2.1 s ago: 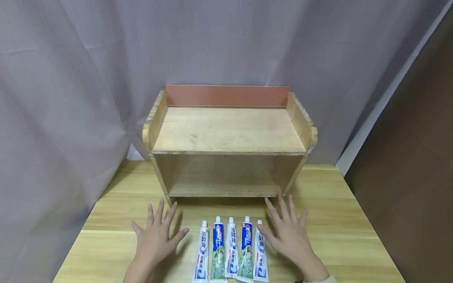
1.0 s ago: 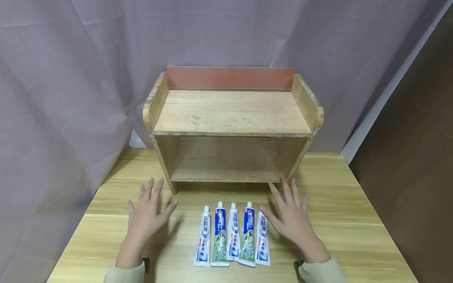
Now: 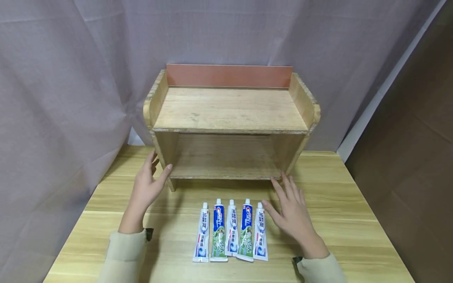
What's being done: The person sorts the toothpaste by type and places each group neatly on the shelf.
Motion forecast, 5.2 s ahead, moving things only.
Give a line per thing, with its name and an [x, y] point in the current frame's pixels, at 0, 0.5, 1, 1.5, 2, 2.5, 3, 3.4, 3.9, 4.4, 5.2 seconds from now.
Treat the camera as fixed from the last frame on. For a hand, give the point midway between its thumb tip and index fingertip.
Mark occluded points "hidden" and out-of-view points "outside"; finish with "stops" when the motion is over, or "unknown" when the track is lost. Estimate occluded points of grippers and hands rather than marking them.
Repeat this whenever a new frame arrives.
right hand: [275, 189] [279, 186] [277, 190] [273, 197] [274, 204] [270, 216] [266, 227] stops

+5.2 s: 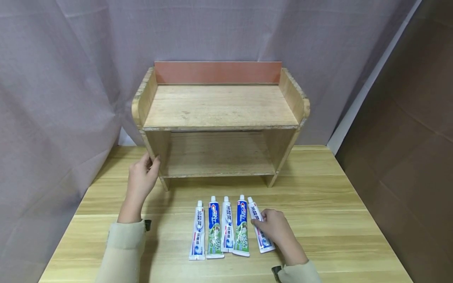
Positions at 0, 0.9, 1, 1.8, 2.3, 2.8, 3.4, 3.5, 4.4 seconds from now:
white toothpaste tube with blue lettering: [259, 226] [259, 226] [259, 226] [261, 224] [260, 221] [260, 217] [259, 213] [259, 212] [258, 206]
right hand: [263, 222] [264, 221] [263, 222] [264, 219] [264, 215] [264, 211] [264, 207] [264, 206] [263, 198]

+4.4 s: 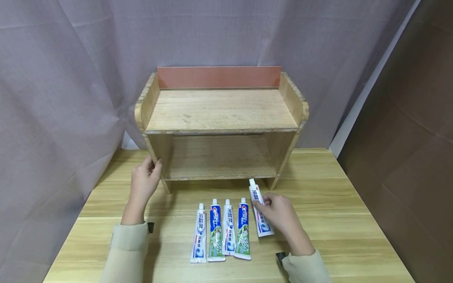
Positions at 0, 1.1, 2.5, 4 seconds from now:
white toothpaste tube with blue lettering: [259, 208] [258, 189] [261, 173] [271, 157]
right hand: [264, 201] [263, 184] [266, 168] [277, 154]

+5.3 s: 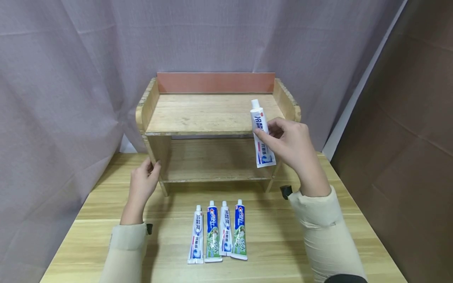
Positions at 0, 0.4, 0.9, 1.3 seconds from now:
white toothpaste tube with blue lettering: [261, 134] [259, 126] [256, 117] [254, 115]
right hand: [267, 131] [265, 123] [262, 114] [260, 109]

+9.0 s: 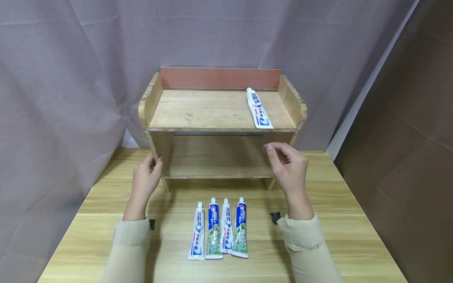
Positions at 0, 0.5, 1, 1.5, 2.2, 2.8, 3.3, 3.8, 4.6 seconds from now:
right hand: [275, 147] [274, 151] [272, 155] [272, 161] [268, 169] [265, 175] [260, 186] [253, 203] [250, 209]

